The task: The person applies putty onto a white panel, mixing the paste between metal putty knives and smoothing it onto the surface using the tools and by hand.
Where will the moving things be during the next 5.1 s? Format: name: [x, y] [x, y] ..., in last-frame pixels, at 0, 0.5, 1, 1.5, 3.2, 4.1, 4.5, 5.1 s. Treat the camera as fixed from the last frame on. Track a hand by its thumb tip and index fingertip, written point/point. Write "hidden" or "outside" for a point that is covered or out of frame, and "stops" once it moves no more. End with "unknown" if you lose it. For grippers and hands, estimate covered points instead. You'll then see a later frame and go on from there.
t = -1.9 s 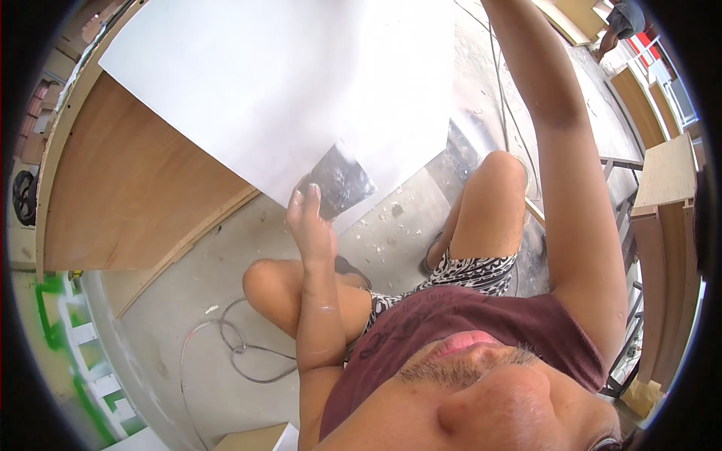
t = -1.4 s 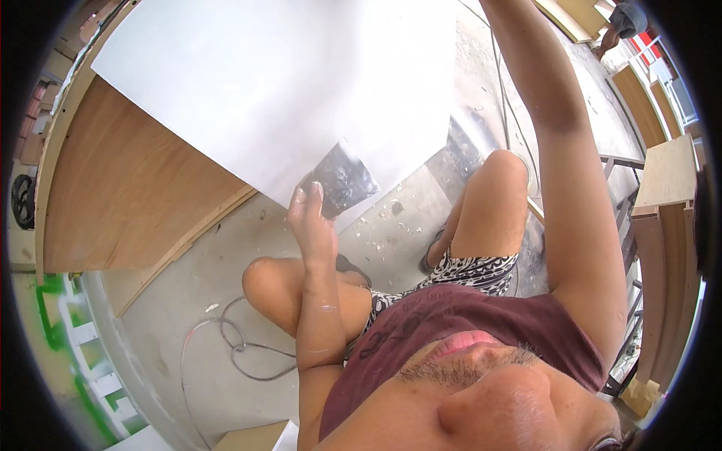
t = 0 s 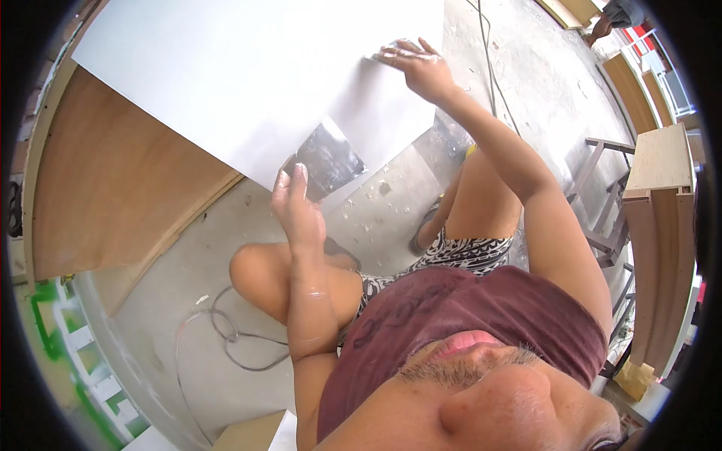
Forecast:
wide metal putty knife: [326, 160] [319, 164] [321, 166] [329, 162] [325, 161] [336, 138] [319, 141] [337, 157]
dark metal putty knife: [404, 53] hidden hidden hidden hidden [382, 108] [395, 121] [414, 73]
left hand: [297, 166]/[304, 158] [290, 166]/[295, 160] [290, 170]/[297, 162] [295, 165]/[302, 156] [293, 166]/[300, 162] [313, 143]/[313, 140] [297, 147]/[302, 142] [317, 153]/[321, 149]

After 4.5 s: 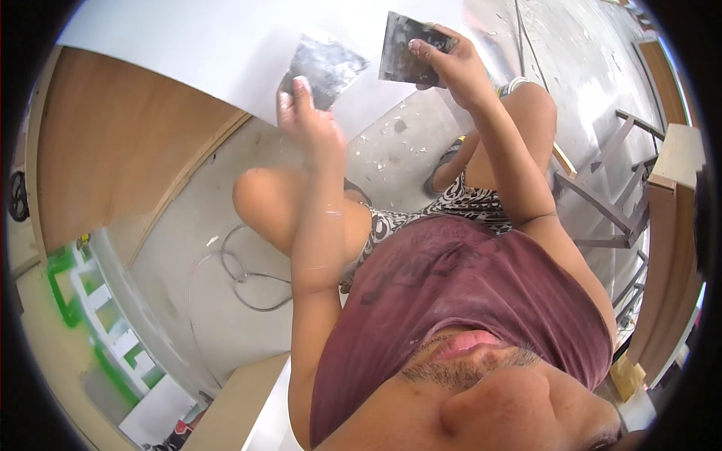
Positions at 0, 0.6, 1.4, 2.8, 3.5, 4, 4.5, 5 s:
wide metal putty knife: [326, 70] [348, 87] [327, 98] [207, 117] [197, 134] [179, 169] [171, 180] [148, 188]
dark metal putty knife: [412, 51] [437, 9] hidden outside outside outside outside outside
large white panel: [265, 39] [265, 39] [265, 39] outside [292, 0] [258, 18] [243, 32] [276, 90]
left hand: [301, 76]/[307, 72] [326, 84]/[330, 80] [298, 96]/[296, 90] [192, 69]/[197, 69] [175, 93]/[181, 97] [152, 132]/[158, 133] [141, 153]/[149, 146] [119, 194]/[129, 180]
right hand: [404, 52]/[397, 41] outside outside outside outside outside outside outside

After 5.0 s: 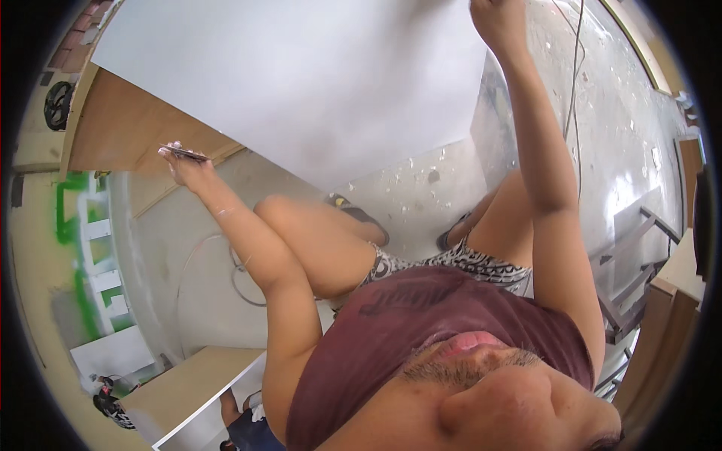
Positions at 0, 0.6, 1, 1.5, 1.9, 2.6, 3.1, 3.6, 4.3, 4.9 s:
wide metal putty knife: [186, 153] [191, 138] [213, 135] [211, 149] [314, 82] [347, 79] [387, 118] [364, 103] stops
dark metal putty knife: [448, 51] [366, 112] [331, 114] [289, 120] [374, 68] [412, 78] [420, 44] hidden hidden [351, 12]
left hand: [158, 148]/[171, 139] [164, 142]/[181, 131] [187, 163]/[201, 152] [189, 175]/[201, 157] [296, 93]/[293, 83] [324, 83]/[325, 65] [371, 117]/[375, 103] [344, 107]/[348, 94] stops
right hand: outside [368, 115]/[349, 101] [332, 35]/[315, 9] [295, 131]/[283, 117] [370, 40]/[364, 25] [416, 57]/[414, 50] [427, 25]/[426, 15] outside outside [358, 9]/outside

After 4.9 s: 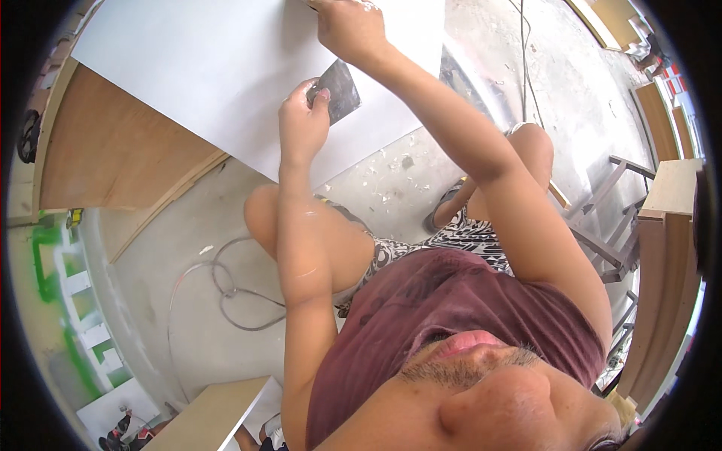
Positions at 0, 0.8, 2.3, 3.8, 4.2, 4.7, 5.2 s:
wide metal putty knife: [337, 91] [336, 71] [395, 82] [400, 86] stops
dark metal putty knife: [322, 5] [370, 32] [446, 71] [440, 77] [435, 85] [432, 102] [434, 86]
left hand: [324, 90]/[322, 82] [313, 77]/[310, 70] [379, 81]/[377, 77] [389, 81]/[383, 74] [388, 83]/[382, 75] [388, 88]/[383, 78] [383, 82]/[377, 74]
right hand: [329, 1]/outside [379, 19]/[370, 4] [448, 69]/[440, 62] [431, 87]/[425, 68] [429, 90]/[422, 71] [425, 99]/[419, 80] [425, 88]/[419, 74]

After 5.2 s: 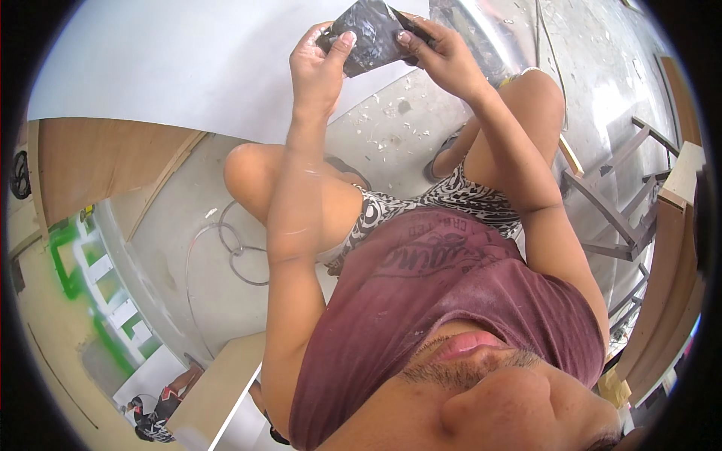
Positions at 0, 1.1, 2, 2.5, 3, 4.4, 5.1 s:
wide metal putty knife: [367, 37] [377, 37] [352, 38] [342, 34] [371, 59] [378, 35] [379, 34]
dark metal putty knife: [413, 29] [421, 25] [407, 34] [408, 42] [450, 19] [426, 22] [424, 39]
left hand: [346, 32]/[340, 24] [357, 34]/[348, 26] [339, 38]/[324, 29] [313, 36]/[312, 28] [356, 42]/[373, 42] [351, 29]/[343, 35] [354, 36]/[355, 35]
right hand: [400, 33]/[394, 16] [429, 19]/[402, 19] [399, 45]/[393, 47] [414, 38]/[415, 24] [466, 9]/outside [424, 28]/[422, 13] [431, 25]/[430, 22]

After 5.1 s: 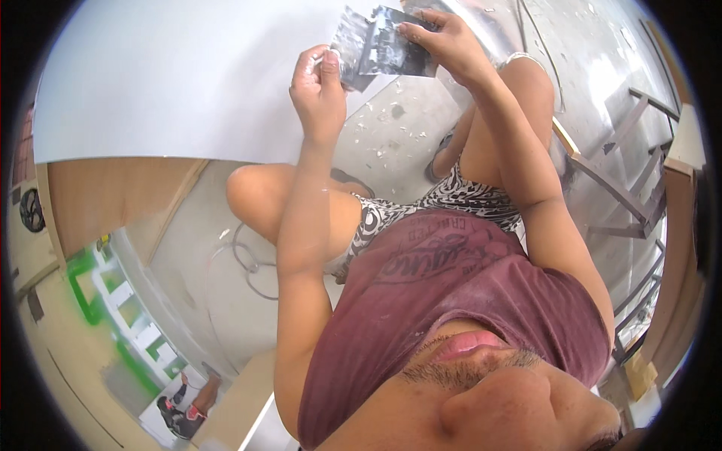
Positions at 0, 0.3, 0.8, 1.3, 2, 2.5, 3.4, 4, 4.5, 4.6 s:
wide metal putty knife: [350, 47] [385, 69] [347, 76] [343, 60] [469, 53] [532, 63] [544, 73] [539, 70] stops
dark metal putty knife: [397, 44] [468, 58] [538, 85] [573, 105] [558, 137] [542, 84] [540, 87] [540, 88] [525, 74] hidden
left hand: [325, 54]/[328, 52] [348, 58]/[350, 60] [314, 67]/[316, 72] [317, 48]/[324, 43] [560, 147]/[562, 132] [560, 29]/[552, 21] [577, 43]/[570, 38] [563, 34]/[557, 29] stops
right hand: [401, 29]/[401, 26] outside [588, 55]/[589, 58] [576, 97]/[572, 93] [557, 139]/[561, 138] [547, 97]/[544, 94] [513, 92]/[511, 91] [549, 101]/[545, 96] [531, 83]/[527, 77] [523, 80]/[519, 77]

